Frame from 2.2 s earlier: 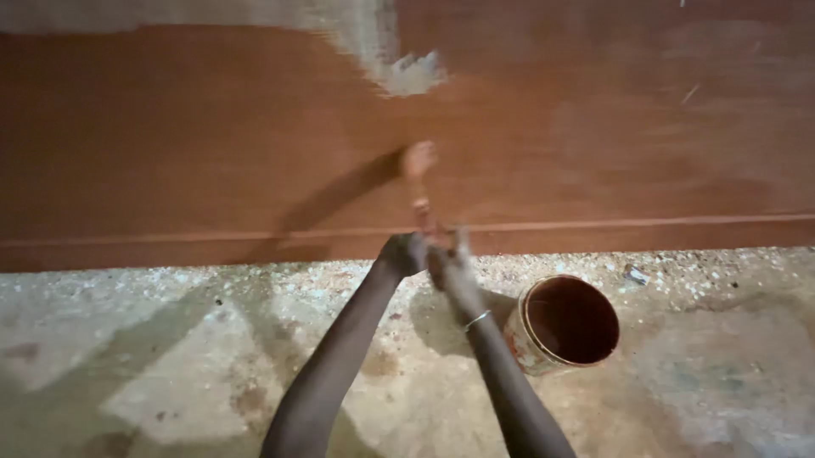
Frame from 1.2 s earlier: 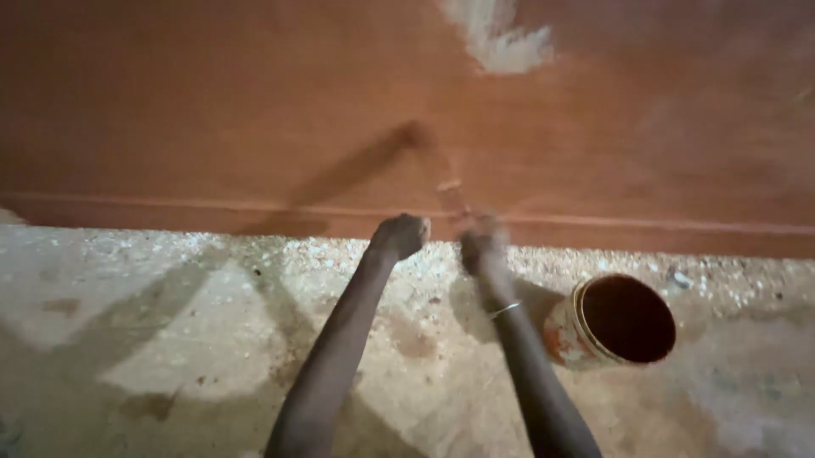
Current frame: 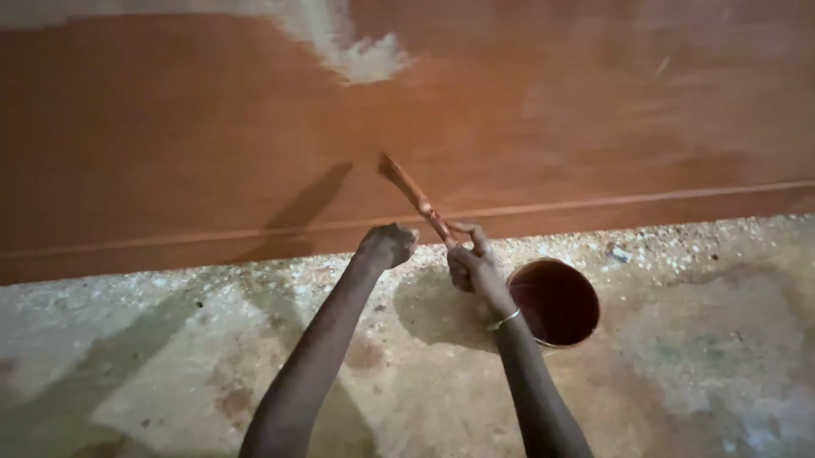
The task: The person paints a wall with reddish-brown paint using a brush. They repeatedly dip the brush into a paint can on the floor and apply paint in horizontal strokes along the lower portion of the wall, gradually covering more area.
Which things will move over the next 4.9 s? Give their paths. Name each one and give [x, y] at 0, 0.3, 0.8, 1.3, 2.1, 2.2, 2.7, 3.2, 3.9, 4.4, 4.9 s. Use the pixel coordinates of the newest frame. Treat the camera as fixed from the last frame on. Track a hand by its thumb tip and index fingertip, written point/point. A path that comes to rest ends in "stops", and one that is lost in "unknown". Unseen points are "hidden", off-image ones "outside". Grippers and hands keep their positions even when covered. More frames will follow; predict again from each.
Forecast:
paintbrush with red handle: [423, 206] [550, 180] [437, 206] [461, 212] [520, 199] [607, 202] [569, 205] [552, 270] [565, 273] [651, 268] [658, 274]
left hand: [414, 241]/[409, 245] [423, 243]/[422, 239] [414, 247]/[424, 241] [436, 242]/[436, 236] [437, 250]/[440, 246] [441, 251]/[444, 245] [446, 281]/[470, 255] [442, 309]/[472, 274] [444, 311]/[476, 277] [444, 316]/[472, 279] [453, 317]/[475, 279]
right hand: [460, 246]/[460, 231] [546, 215]/[549, 211] [476, 241]/[469, 238] [495, 252]/[499, 236] [546, 237]/[548, 231] [607, 225]/[609, 227] [625, 227]/[626, 219] [558, 277]/[580, 273] [579, 280]/[599, 265] [686, 273]/[696, 253] [706, 266]/[727, 278]

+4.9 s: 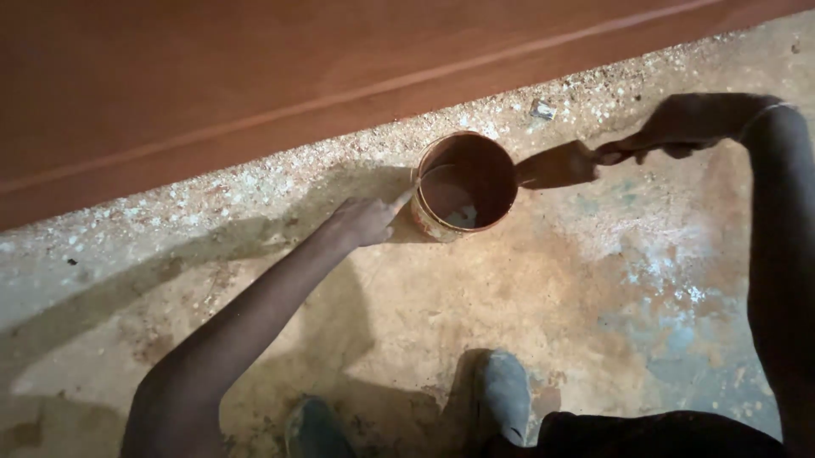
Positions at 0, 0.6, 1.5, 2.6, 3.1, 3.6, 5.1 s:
paintbrush with red handle: [591, 159] [517, 53] outside outside [242, 15] [268, 37] [64, 63]
left hand: [387, 232]/[407, 187] [387, 191]/[398, 174] [294, 131]/[288, 106] [278, 121]/[275, 100] [294, 131]/[287, 96] [298, 125]/[289, 90] [235, 109]/[245, 96]
right hand: [637, 146]/[654, 156] [584, 73]/[579, 89] [303, 55]/[312, 73] [341, 42]/[348, 66] [283, 73]/[289, 83] [319, 80]/[321, 95] [152, 111]/[154, 105]

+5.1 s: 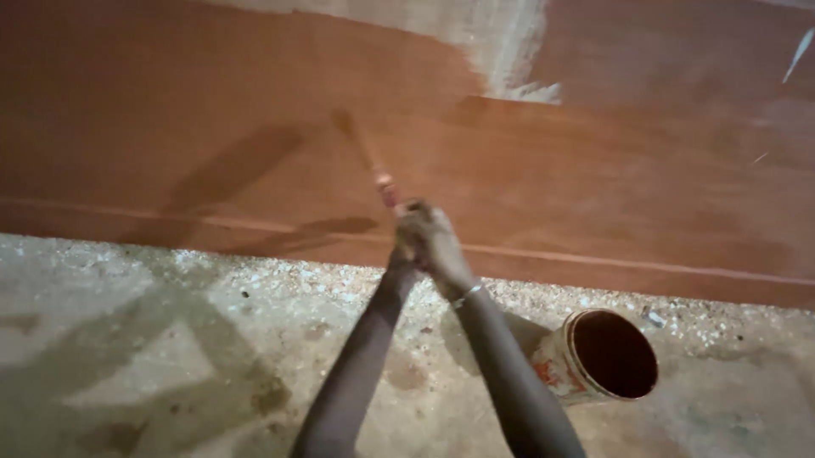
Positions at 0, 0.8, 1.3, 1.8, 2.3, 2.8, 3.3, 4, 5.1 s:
paintbrush with red handle: [381, 176] [484, 168] [371, 177] [481, 177] [464, 177] [453, 200] [677, 200] [638, 197] [625, 199]
left hand: [438, 226]/[447, 218] [493, 236]/[493, 221] [443, 222]/[444, 223] [464, 231]/[460, 223] [461, 228]/[457, 222] [457, 230]/[455, 243] [484, 234]/[481, 231] [500, 246]/[495, 242] [513, 245]/[508, 240]
right hand: [416, 218]/[413, 213] [487, 218]/[483, 217] [405, 220]/[408, 210] [464, 218]/[465, 221] [468, 239]/[465, 215] [472, 238]/[467, 239] [664, 235]/[654, 246] [641, 231]/[628, 222] [613, 235]/[609, 245]

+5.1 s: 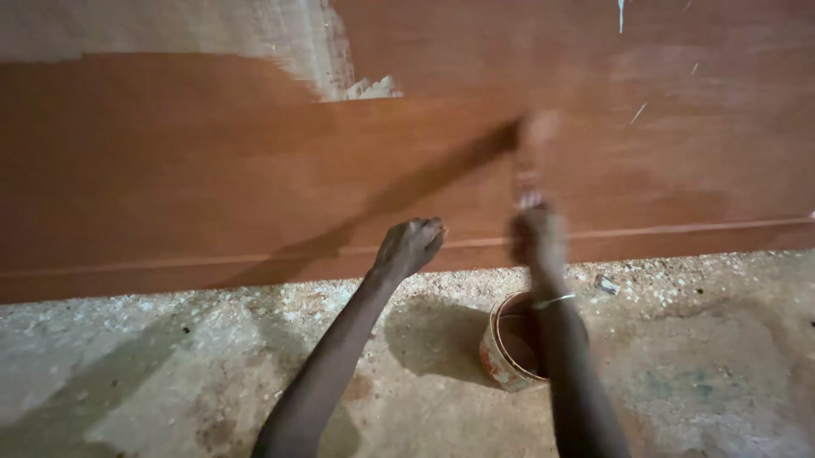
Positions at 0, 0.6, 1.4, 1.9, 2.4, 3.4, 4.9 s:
paintbrush with red handle: [528, 172] [617, 196] [596, 200] [364, 214] [500, 200] [445, 165] [460, 199]
left hand: [443, 232]/[439, 228] [451, 234]/[447, 230] [450, 239]/[444, 240] [428, 246]/[427, 247] [421, 235]/[420, 238] [383, 243]/[380, 244] [360, 244]/[358, 246]
right hand: [523, 209]/[523, 220] [598, 218]/[590, 222] [574, 224]/[571, 231] [397, 248]/[392, 247] [486, 228]/[489, 237] [429, 204]/[432, 214] [444, 227]/[447, 230]

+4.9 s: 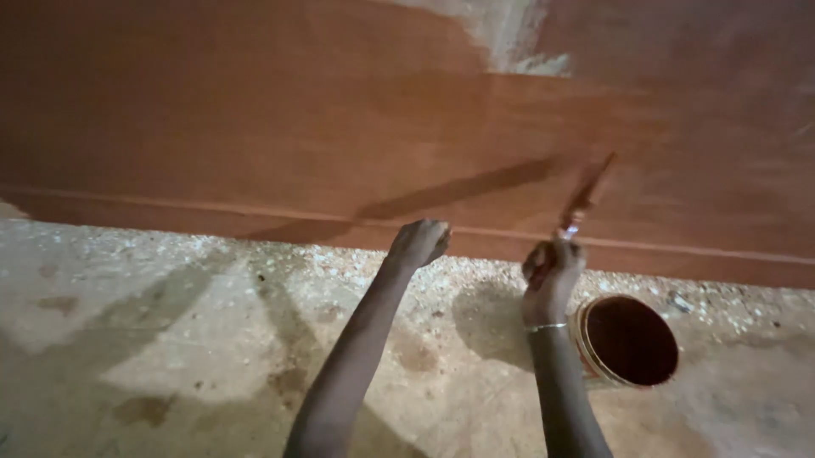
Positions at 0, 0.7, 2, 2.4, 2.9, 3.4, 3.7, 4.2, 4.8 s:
paintbrush with red handle: [577, 207] [643, 197] [513, 210] [700, 214] [622, 195] [542, 209] [759, 232] [549, 228] [512, 220]
left hand: [448, 235]/[444, 236] [470, 244]/[467, 242] [519, 255]/[514, 252] [518, 247]/[516, 245] [514, 260]/[511, 259] [538, 257]/[530, 253] [541, 261]/[536, 258] [493, 287]/[490, 285] [475, 302]/[475, 299]
right hand: [553, 232]/[554, 236] [643, 232]/[631, 228] [549, 250]/[548, 249] [678, 245]/[672, 257] [618, 237]/[617, 247] [579, 250]/[577, 242] [718, 255]/[717, 265] [556, 270]/[555, 263] [526, 260]/[524, 254]

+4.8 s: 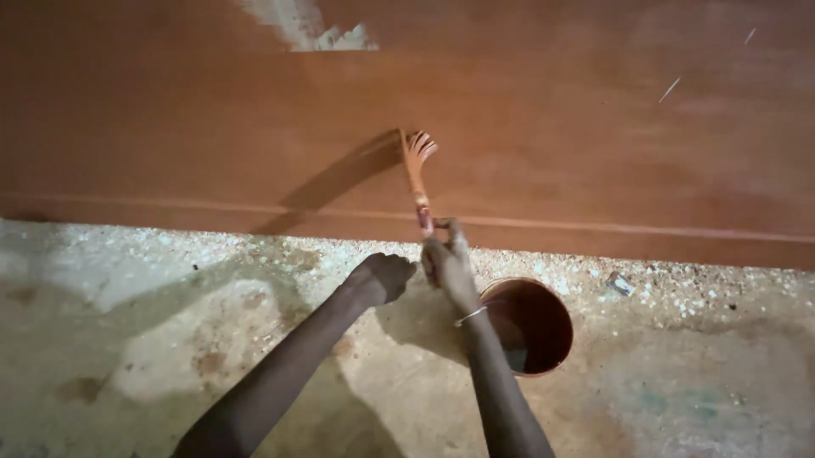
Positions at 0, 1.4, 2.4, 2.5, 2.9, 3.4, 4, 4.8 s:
paintbrush with red handle: [420, 197] [365, 171] [384, 165] [486, 170] [410, 191] [556, 214] [524, 271] [522, 313]
left hand: [403, 280]/[406, 277] [350, 243]/[349, 232] [378, 222]/[378, 211] [378, 218]/[379, 204] [402, 229]/[399, 224] [433, 255]/[432, 252] [423, 307]/[450, 289] [418, 325]/[452, 303]
right hand: [434, 236]/[436, 231] [370, 203]/[375, 201] [412, 209]/[411, 212] [495, 207]/[495, 220] [422, 222]/[426, 221] [542, 254]/[547, 249] [533, 280]/[540, 254] [529, 317]/[539, 315]

